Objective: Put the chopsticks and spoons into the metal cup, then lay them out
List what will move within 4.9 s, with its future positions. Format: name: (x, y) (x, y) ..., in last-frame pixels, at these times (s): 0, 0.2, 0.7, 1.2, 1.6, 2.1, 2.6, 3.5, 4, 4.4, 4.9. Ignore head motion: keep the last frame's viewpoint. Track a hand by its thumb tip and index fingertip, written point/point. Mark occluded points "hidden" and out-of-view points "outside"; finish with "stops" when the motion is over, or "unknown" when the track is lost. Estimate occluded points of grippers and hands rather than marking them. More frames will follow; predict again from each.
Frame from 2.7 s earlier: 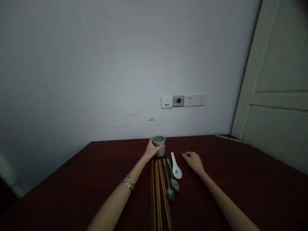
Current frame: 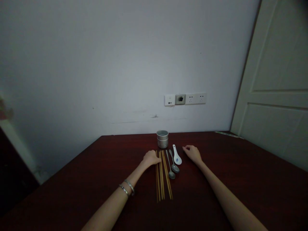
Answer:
reddish-brown pair of chopsticks: (157, 175) (157, 173) (165, 142) (167, 143) (168, 142) (169, 143) (168, 143) (169, 145) stops
left hand: (160, 160)/(157, 160) (159, 156)/(156, 158) (164, 126)/(161, 130) (166, 128)/(164, 131) (168, 128)/(167, 129) (168, 119)/(168, 119) (171, 120)/(170, 121) (174, 122)/(174, 122) stops
right hand: (183, 147)/(184, 152) (183, 147)/(184, 152) (171, 133)/(169, 134) (165, 134)/(162, 136) (166, 131)/(163, 134) (166, 135)/(163, 138) (165, 138)/(163, 139) (171, 118)/(168, 116) (170, 120)/(168, 121) stops

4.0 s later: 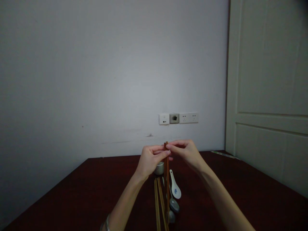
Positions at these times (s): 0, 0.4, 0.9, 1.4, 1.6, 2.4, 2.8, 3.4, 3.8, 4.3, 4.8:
reddish-brown pair of chopsticks: (167, 180) (166, 181) (166, 181) (165, 182) (166, 181) (164, 183) (162, 182) (160, 183) (161, 184) stops
left hand: (172, 152)/(172, 149) (171, 152)/(172, 149) (171, 152)/(172, 149) (170, 152)/(171, 148) (170, 152)/(171, 148) (171, 155)/(173, 151) (168, 151)/(169, 149) (163, 149)/(162, 149) stops
right hand: (168, 147)/(165, 147) (167, 148)/(165, 148) (167, 149)/(164, 148) (167, 149)/(163, 141) (167, 149)/(164, 143) (168, 151)/(165, 146) (169, 147)/(165, 139) (158, 177)/(156, 175) (159, 178)/(157, 177) stops

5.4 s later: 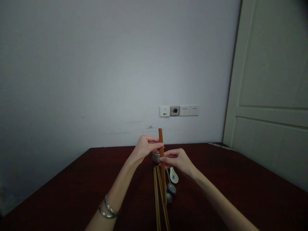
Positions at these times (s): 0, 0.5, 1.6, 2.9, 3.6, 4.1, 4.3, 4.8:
reddish-brown pair of chopsticks: (163, 167) (163, 167) (156, 125) (154, 139) stops
left hand: (165, 145)/(163, 145) (164, 146)/(163, 146) (155, 115)/(154, 116) (154, 133)/(154, 133) (154, 134)/(153, 133) (153, 135)/(153, 133) (153, 135)/(153, 134) (150, 137)/(148, 136)
right hand: (161, 160)/(159, 160) (163, 162)/(159, 159) (190, 162)/(191, 161) stops

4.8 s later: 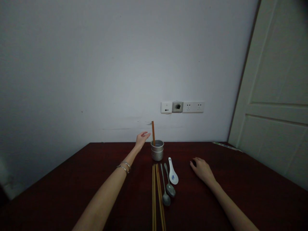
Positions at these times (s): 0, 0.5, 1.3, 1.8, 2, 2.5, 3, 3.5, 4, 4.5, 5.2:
light bamboo pair of chopsticks: (154, 197) (154, 197) (154, 197) (154, 196) (155, 197) (151, 190) (160, 172) (165, 176) (168, 177) stops
left hand: (150, 134)/(148, 133) (140, 149)/(141, 151) (153, 177)/(150, 182) (155, 180)/(153, 180) (157, 180)/(154, 180) (156, 171)/(152, 170) (163, 153)/(160, 152) (169, 158)/(165, 155) (175, 164)/(176, 167) stops
right hand: (192, 162)/(193, 160) (192, 162)/(193, 160) (194, 164)/(193, 161) (194, 164)/(193, 161) (194, 164)/(193, 161) (195, 163)/(194, 160) (171, 143)/(168, 140) (167, 147)/(167, 145) (170, 145)/(169, 144) (170, 146)/(169, 144) (169, 149)/(166, 149)

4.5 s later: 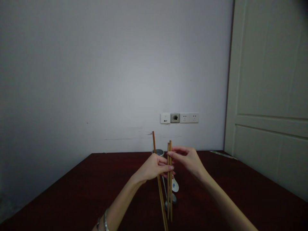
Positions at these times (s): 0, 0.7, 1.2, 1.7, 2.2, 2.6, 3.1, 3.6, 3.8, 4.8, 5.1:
light bamboo pair of chopsticks: (170, 180) (170, 181) (170, 181) (168, 182) (164, 177) (166, 175) (166, 175) (166, 175) (165, 175) (165, 175) (166, 173)
left hand: (176, 168)/(176, 172) (175, 167)/(176, 172) (175, 167)/(176, 173) (173, 168)/(173, 174) (170, 165)/(170, 171) (171, 165)/(171, 171) (171, 166)/(171, 171) (170, 164)/(170, 169) (170, 164)/(171, 170) (169, 164)/(170, 168) (163, 170)/(166, 164)
right hand: (170, 153)/(169, 152) (169, 155)/(167, 156) (169, 156)/(166, 156) (169, 154)/(167, 141) (164, 147)/(162, 141) (165, 148)/(163, 142) (166, 148)/(164, 143) (166, 149)/(164, 146) (165, 150)/(165, 151) stops

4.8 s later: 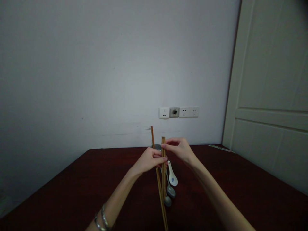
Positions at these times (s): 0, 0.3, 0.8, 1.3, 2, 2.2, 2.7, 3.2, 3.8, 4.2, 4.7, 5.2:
light bamboo pair of chopsticks: (164, 171) (166, 169) (166, 168) (163, 162) (157, 132) (156, 135) (155, 141) stops
left hand: (168, 160)/(169, 164) (162, 165)/(165, 160) (138, 157)/(138, 161) (135, 158)/(135, 164) stops
right hand: (162, 146)/(163, 146) (164, 145)/(164, 145) (164, 144)/(164, 145) (162, 140)/(163, 140) (156, 118)/(157, 119) (155, 124)/(156, 124) (154, 130)/(155, 131) (154, 131)/(154, 132) (153, 133)/(154, 131) (160, 133)/(159, 133) (185, 154)/(183, 151) (184, 170)/(183, 166)

